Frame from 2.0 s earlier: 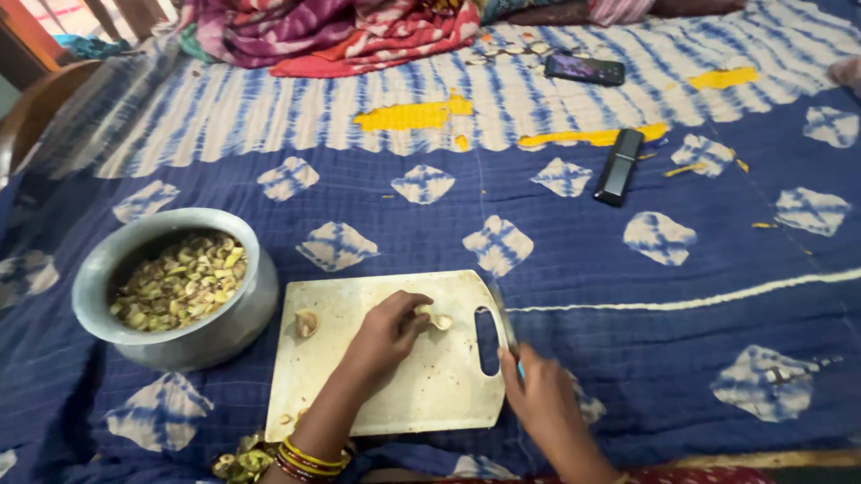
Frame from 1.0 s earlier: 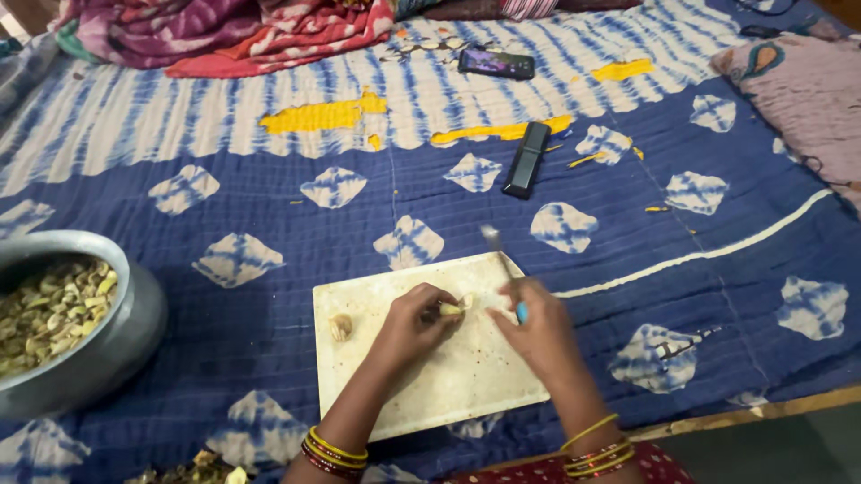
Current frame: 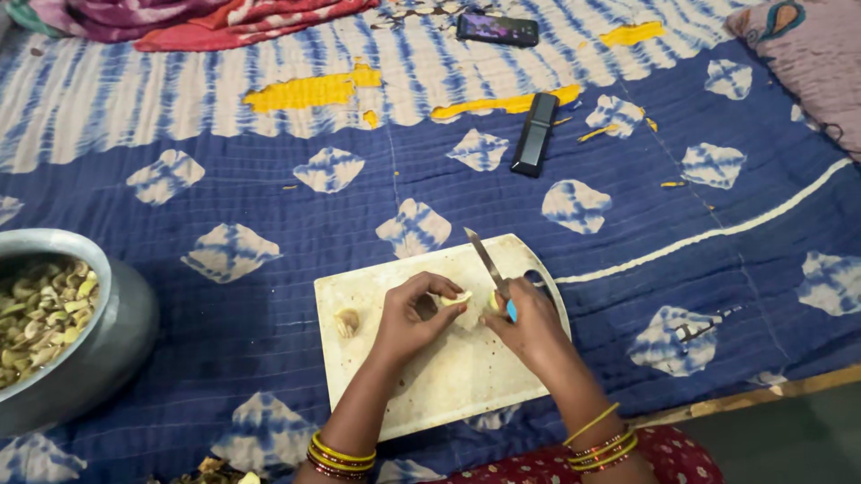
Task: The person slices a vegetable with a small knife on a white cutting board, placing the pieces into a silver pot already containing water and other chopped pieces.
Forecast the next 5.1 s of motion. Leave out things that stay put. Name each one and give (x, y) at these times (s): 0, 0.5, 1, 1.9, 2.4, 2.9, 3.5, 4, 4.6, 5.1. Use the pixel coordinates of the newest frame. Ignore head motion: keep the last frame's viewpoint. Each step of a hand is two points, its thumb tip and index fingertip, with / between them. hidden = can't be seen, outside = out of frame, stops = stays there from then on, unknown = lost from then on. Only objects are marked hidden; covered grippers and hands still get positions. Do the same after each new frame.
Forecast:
small knife with blue handle: (500, 286) (510, 312) (489, 321) (477, 315) (504, 347) (483, 326) (482, 333) (500, 343) (497, 332) (479, 330)
yellow-green vegetable end piece: (494, 301) (510, 291) stops
left hand: (461, 308)/(451, 301) (468, 313)/(466, 303) (466, 311)/(463, 302) (459, 310)/(455, 299) (464, 317)/(459, 304) (465, 316)/(462, 307) (458, 302)/(452, 297) (467, 316)/(471, 300) (459, 313)/(457, 298) (456, 311)/(455, 297)
right hand: (484, 317)/(506, 305) (513, 326)/(519, 318) (492, 347)/(490, 314) (483, 343)/(479, 310) (511, 376)/(508, 343) (486, 351)/(491, 314) (495, 379)/(492, 324) (518, 380)/(512, 329) (498, 352)/(500, 324) (478, 343)/(480, 317)

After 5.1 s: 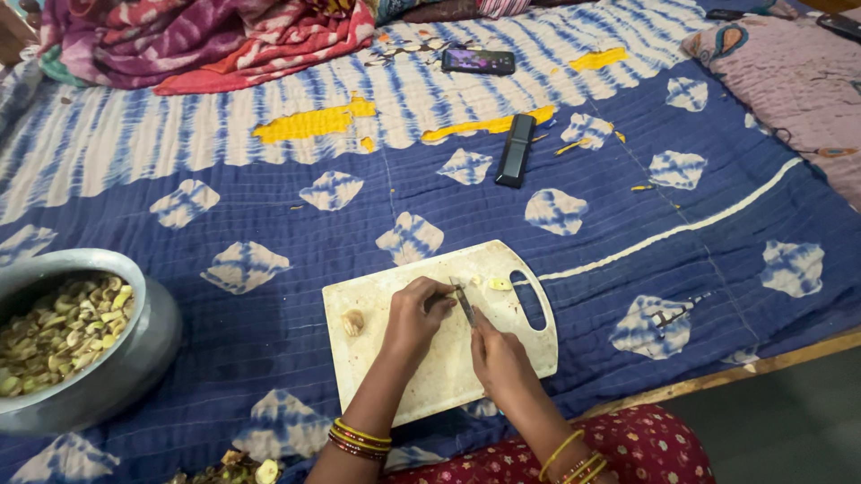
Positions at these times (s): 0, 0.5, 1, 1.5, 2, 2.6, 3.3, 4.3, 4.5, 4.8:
small knife with blue handle: (474, 321) (484, 343) (476, 318) (463, 313) (485, 342) (469, 313) (479, 339) (466, 333) (475, 333) (475, 320)
right hand: (473, 332)/(474, 310) (498, 383)/(493, 336) (482, 342)/(482, 307) (471, 336)/(465, 293) (504, 385)/(493, 336) (473, 347)/(473, 307) (497, 382)/(488, 332) (486, 381)/(473, 326) (489, 368)/(484, 327) (479, 344)/(477, 307)

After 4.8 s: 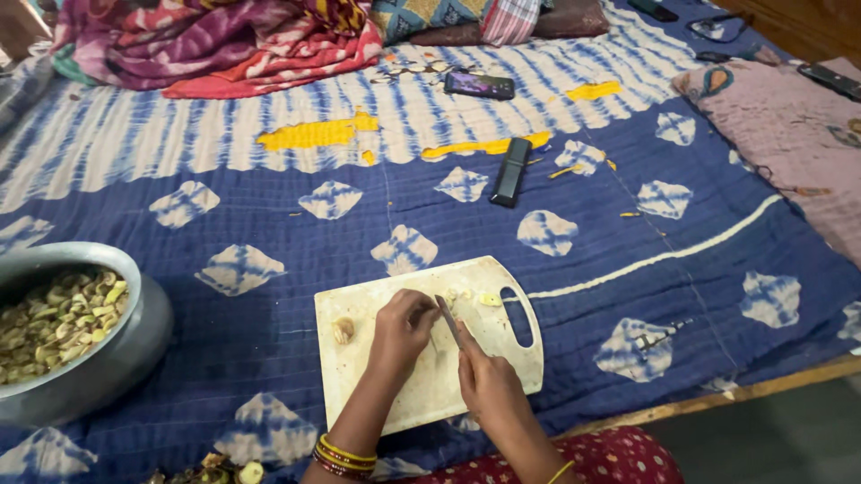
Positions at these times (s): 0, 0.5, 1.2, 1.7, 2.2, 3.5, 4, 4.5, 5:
small knife with blue handle: (457, 332) (453, 327) (458, 326) (455, 323) (465, 345) (510, 304) stops
pale vegetable wedge: (435, 305) (442, 306) (440, 304) (443, 302) (443, 309) hidden (86, 254) hidden hidden
left hand: (437, 310)/(431, 305) (431, 312)/(432, 308) (437, 313)/(437, 303) (435, 309)/(435, 305) (433, 311)/(430, 305) (440, 313)/(443, 306) (116, 251)/(102, 241) (299, 322)/(303, 307) (398, 358)/(401, 353)
right hand: (460, 356)/(460, 319) (459, 363)/(456, 318) (462, 359)/(462, 318) (463, 367)/(460, 323) (483, 386)/(474, 342) (506, 302)/(502, 274) stops

